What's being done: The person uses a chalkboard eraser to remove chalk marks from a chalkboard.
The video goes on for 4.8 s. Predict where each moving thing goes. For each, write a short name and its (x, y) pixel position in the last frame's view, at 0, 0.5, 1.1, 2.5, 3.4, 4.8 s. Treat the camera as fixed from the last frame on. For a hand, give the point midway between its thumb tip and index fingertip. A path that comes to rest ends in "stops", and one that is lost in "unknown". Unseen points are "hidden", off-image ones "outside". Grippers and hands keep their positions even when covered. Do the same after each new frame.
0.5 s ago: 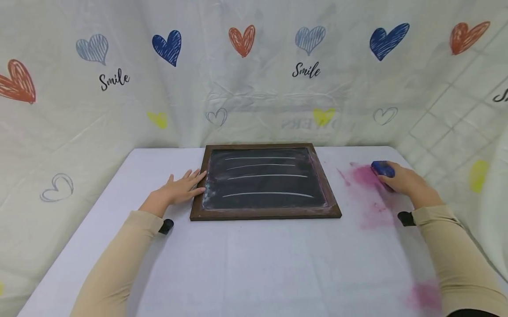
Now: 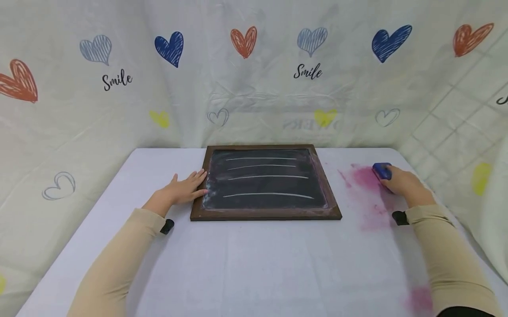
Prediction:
blue chalkboard eraser: (383, 171) (382, 169) (371, 164) (312, 184) (302, 190) (240, 190)

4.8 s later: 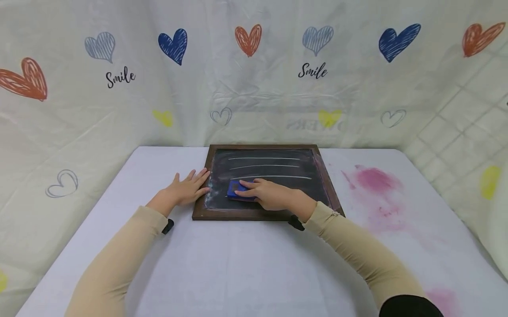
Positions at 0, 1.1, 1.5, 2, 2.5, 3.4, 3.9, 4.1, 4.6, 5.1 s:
blue chalkboard eraser: (243, 190) (284, 189) (298, 189) (250, 189) (228, 191) (282, 185) (302, 187) (292, 186) (258, 186) (233, 192)
right hand: (253, 196) (295, 195) (308, 197) (261, 197) (238, 198) (293, 192) (312, 194) (302, 193) (270, 193) (244, 201)

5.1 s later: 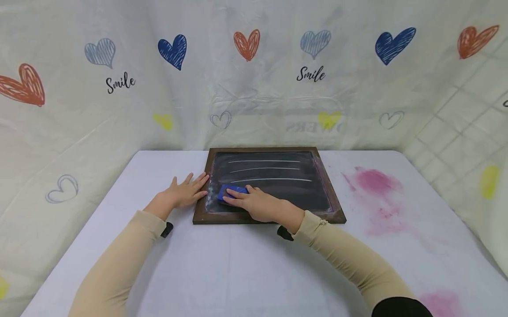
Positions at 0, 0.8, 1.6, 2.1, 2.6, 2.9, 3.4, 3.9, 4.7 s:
blue chalkboard eraser: (233, 195) (293, 183) (233, 196) (261, 189) (301, 179) (302, 178) (275, 177) (243, 179) (253, 178)
right hand: (244, 203) (302, 190) (243, 205) (272, 196) (307, 185) (309, 182) (282, 182) (251, 185) (261, 183)

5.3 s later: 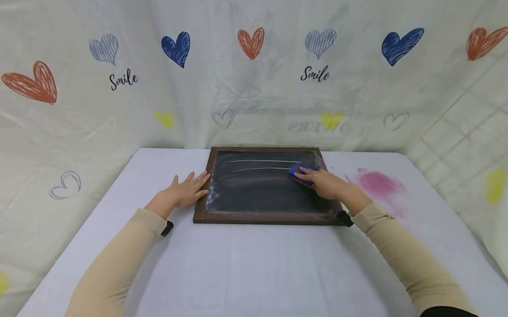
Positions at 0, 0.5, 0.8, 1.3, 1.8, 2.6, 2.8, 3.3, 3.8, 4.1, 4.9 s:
blue chalkboard eraser: (302, 173) (269, 177) (247, 178) (237, 181) (281, 172) (273, 172) (254, 174) (242, 178) (271, 177) (295, 171) (295, 167)
right hand: (309, 181) (275, 183) (253, 185) (244, 188) (288, 178) (281, 178) (262, 180) (251, 189) (282, 183) (305, 178) (302, 172)

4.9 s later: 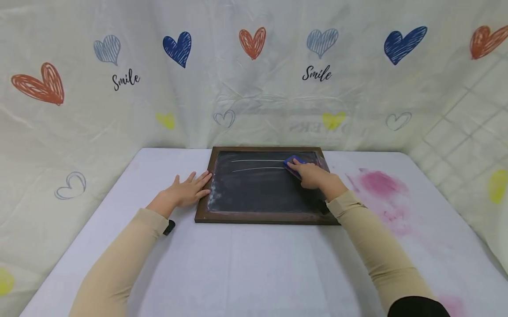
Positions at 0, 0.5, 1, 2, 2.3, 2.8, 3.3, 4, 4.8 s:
blue chalkboard eraser: (296, 166) (289, 165) (267, 165) (251, 168) (274, 165) (302, 165) (276, 165) (233, 177) (296, 165)
right hand: (303, 172) (294, 172) (272, 172) (257, 174) (281, 171) (309, 170) (281, 172) (241, 187) (303, 171)

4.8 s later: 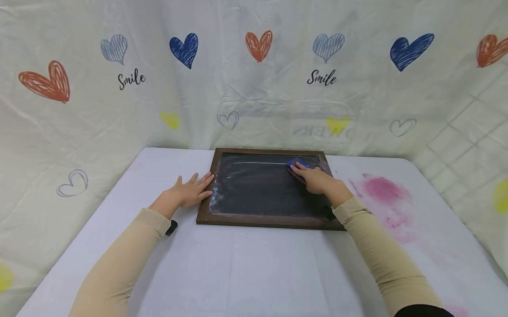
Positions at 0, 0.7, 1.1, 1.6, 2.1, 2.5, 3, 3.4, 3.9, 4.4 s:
blue chalkboard eraser: (299, 168) (275, 166) (243, 170) (238, 170) (277, 163) (307, 162) (300, 161) (278, 160) (243, 161) (242, 163)
right hand: (306, 175) (279, 173) (247, 178) (243, 178) (283, 168) (312, 166) (303, 166) (280, 167) (244, 169) (246, 170)

